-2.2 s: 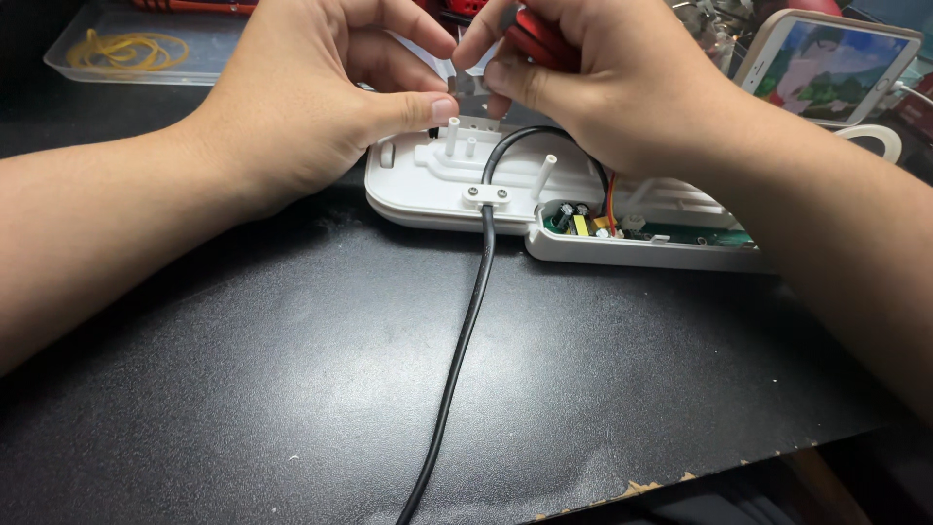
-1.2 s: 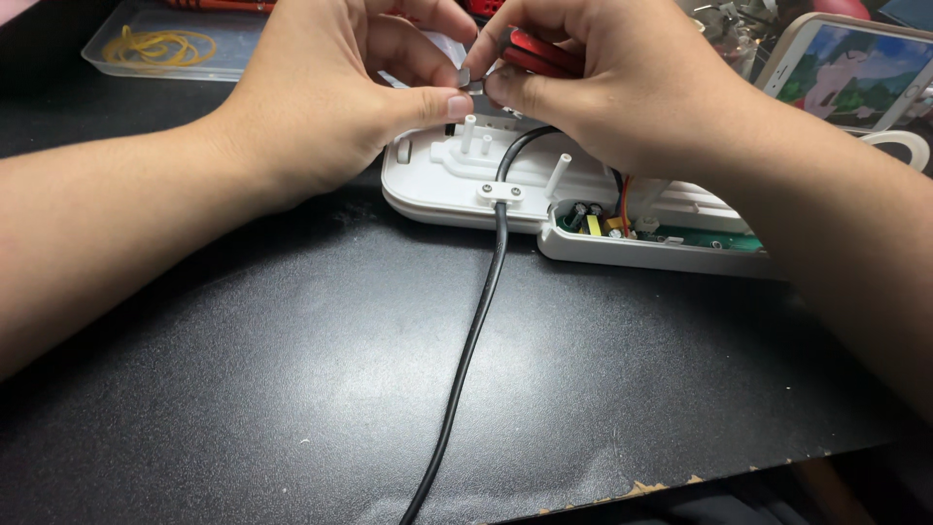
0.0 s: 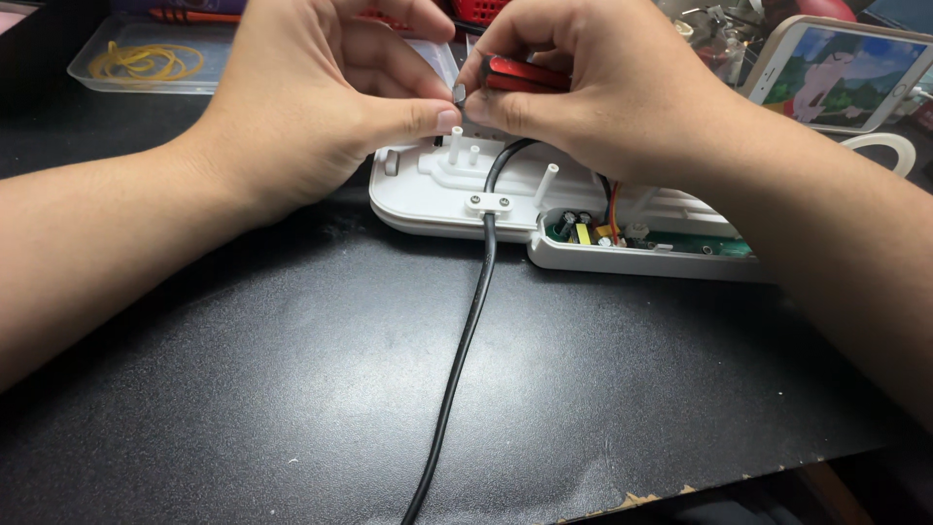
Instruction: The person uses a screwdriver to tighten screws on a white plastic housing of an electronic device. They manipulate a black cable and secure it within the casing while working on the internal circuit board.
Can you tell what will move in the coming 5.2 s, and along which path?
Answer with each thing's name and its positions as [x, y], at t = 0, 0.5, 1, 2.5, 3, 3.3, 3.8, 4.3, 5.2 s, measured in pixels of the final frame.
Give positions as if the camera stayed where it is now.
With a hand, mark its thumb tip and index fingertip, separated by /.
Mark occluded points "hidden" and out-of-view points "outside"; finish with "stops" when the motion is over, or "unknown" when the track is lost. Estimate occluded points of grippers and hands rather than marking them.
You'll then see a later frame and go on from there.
small metal plate: [462, 98] [464, 101] [463, 110] [463, 105] [475, 124] stops
left hand: [465, 123]/[446, 45] [461, 124]/[433, 60] [455, 120]/[439, 56] [459, 114]/[414, 52] [456, 119]/[405, 80] [455, 120]/[408, 80] [462, 111]/[414, 76] [460, 116]/[463, 85] [438, 135]/[439, 106]
right hand: [470, 109]/[468, 97] [468, 110]/[472, 99] [471, 114]/[453, 101] [467, 98]/[467, 98] [464, 99]/[498, 108] [461, 103]/[504, 115] [471, 108]/[485, 119] [474, 90]/[483, 98] [466, 105]/[483, 102]

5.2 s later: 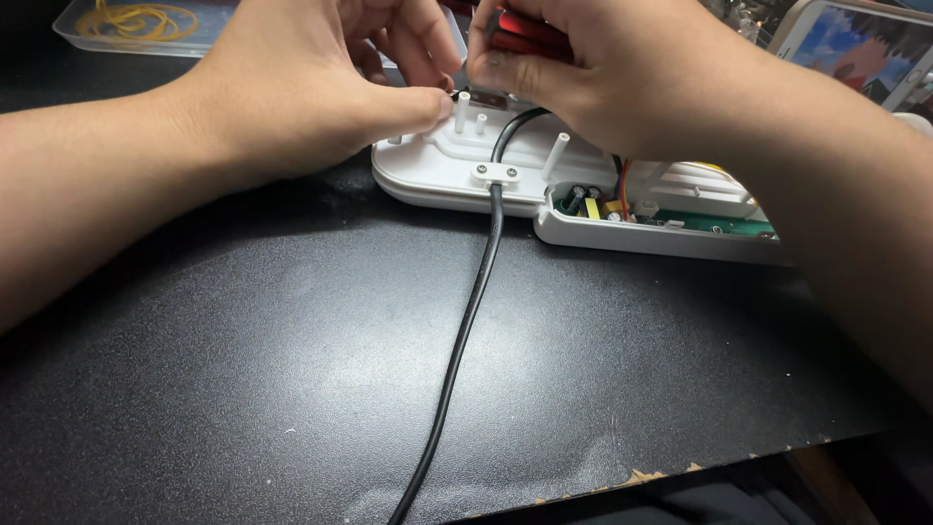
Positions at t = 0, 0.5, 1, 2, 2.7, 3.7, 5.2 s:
red and black screwdriver: [528, 34] [528, 44] [467, 107] [471, 116] [482, 111] [468, 108] [494, 100]
small metal plate: [487, 95] [471, 91] [421, 161] [441, 161] stops
white plastic device housing with black cable: [592, 178] [593, 177] [571, 245] [575, 238] [568, 231] stops
left hand: [446, 107]/[448, 75] [453, 106]/[448, 87] [401, 179]/[384, 149] [407, 181]/[385, 174] [394, 161]/[400, 160] [391, 158]/[396, 160] [393, 161]/[389, 155]
right hand: [476, 76]/[494, 73] [474, 84]/[479, 71] [436, 144]/[440, 134] [450, 150]/[418, 128] [461, 143]/[432, 132] [440, 141]/[416, 129] [462, 139]/[447, 126]

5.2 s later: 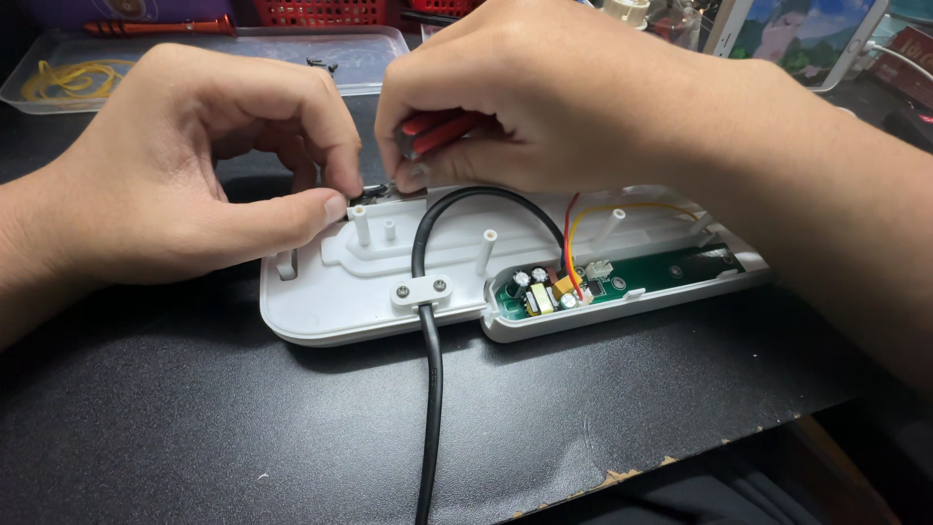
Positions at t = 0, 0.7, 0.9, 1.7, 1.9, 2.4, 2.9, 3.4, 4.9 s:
red and black screwdriver: [442, 133] [474, 118] [477, 119] [472, 125] [471, 132] [475, 127] [470, 125] [470, 130] [469, 135]
right hand: [417, 173]/[398, 164] [429, 179]/[408, 169] [427, 191]/[416, 178] [438, 192]/[389, 153] [443, 167]/[392, 185] [435, 179]/[392, 189] [417, 186]/[399, 184] [431, 195]/[400, 186] [444, 182]/[404, 195]

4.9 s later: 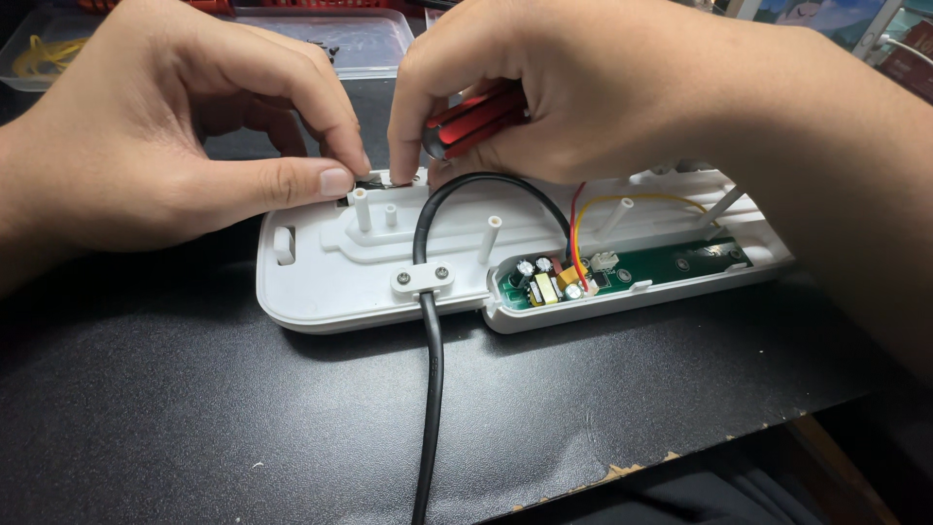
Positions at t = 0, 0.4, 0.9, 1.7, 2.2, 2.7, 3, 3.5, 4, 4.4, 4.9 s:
red and black screwdriver: [475, 121] [474, 120] [456, 114] [448, 116] [492, 117] [480, 129] [483, 129] [485, 132] [480, 123] stops
left hand: [358, 186]/[361, 177] [357, 185]/[368, 176] [359, 184]/[362, 175] [363, 183]/[367, 177] [351, 171]/[361, 180] [342, 160]/[370, 187] [319, 162]/[369, 193] [278, 160]/[366, 192] [285, 160]/[362, 192] [285, 159]/[367, 193] [300, 162]/[373, 190]
right hand: [448, 170]/[407, 182] [440, 178]/[406, 187] [410, 177]/[402, 174] [419, 175]/[408, 181] [472, 159]/[413, 205] [452, 166]/[402, 201] [453, 167]/[407, 190] [458, 158]/[414, 192] [424, 189]/[394, 166] [427, 185]/[399, 144] [428, 174]/[413, 169]

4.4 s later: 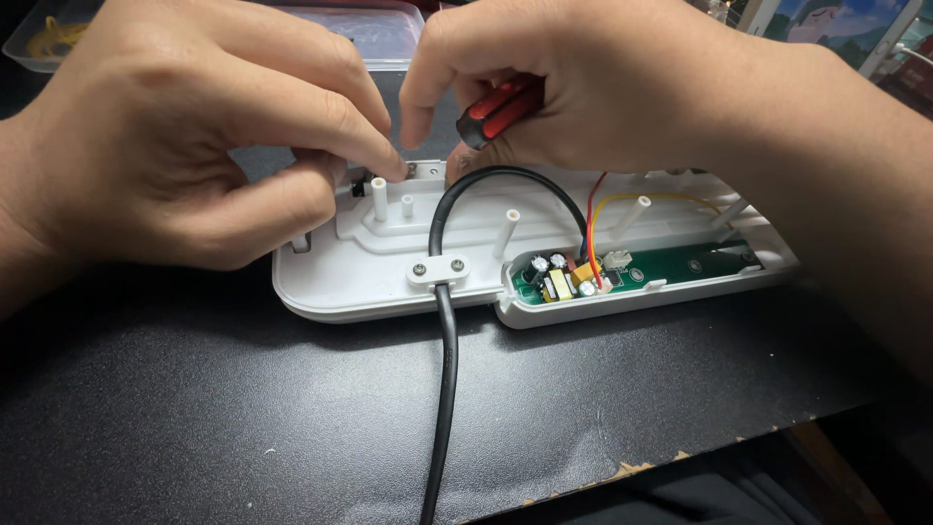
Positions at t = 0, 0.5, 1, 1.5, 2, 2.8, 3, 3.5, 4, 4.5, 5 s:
red and black screwdriver: [500, 112] [504, 109] [498, 110] [501, 118] [501, 119] [481, 115] [471, 114] [472, 133] [481, 130] [493, 125] [495, 126]
left hand: [312, 145]/[391, 183] [327, 149]/[398, 179] [334, 145]/[390, 178] [331, 141]/[388, 178] [370, 141]/[402, 175] [389, 164]/[382, 170] [392, 167]/[383, 170] [389, 168]/[394, 164] [388, 163]/[376, 169] [387, 162]/[381, 171] [389, 165]/[372, 157]
right hand: [448, 178]/[422, 135] [449, 166]/[435, 161] [448, 176]/[434, 156] [436, 176]/[412, 156] [452, 169]/[422, 162] [438, 161]/[418, 157] [457, 145]/[406, 151] [473, 137]/[409, 152] [446, 145]/[415, 139] [485, 130]/[429, 141] [465, 132]/[438, 153]

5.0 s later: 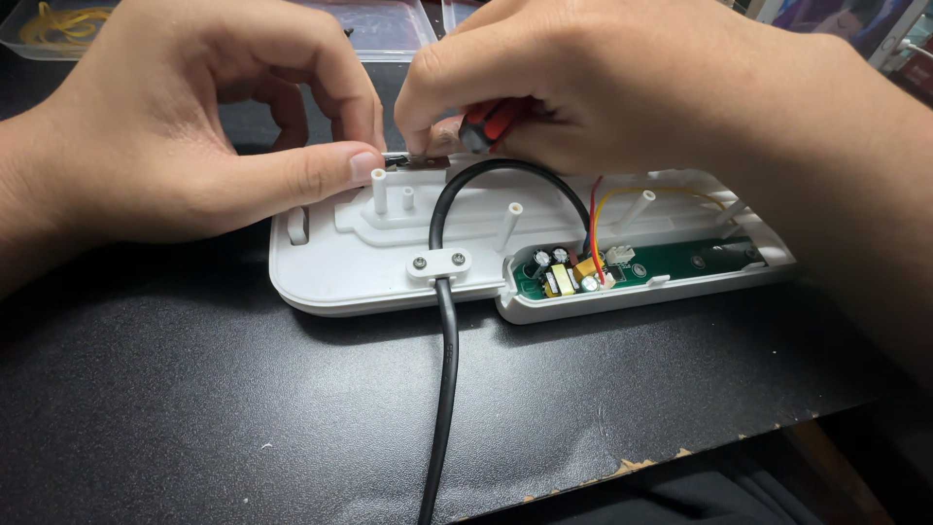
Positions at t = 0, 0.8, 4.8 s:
red and black screwdriver: [494, 122] [500, 157] [483, 38]
left hand: [385, 162]/[367, 153] [392, 159]/[371, 163] [185, 175]/[168, 182]
right hand: [463, 128]/[435, 149] [481, 132]/[422, 177] [428, 147]/[401, 139]

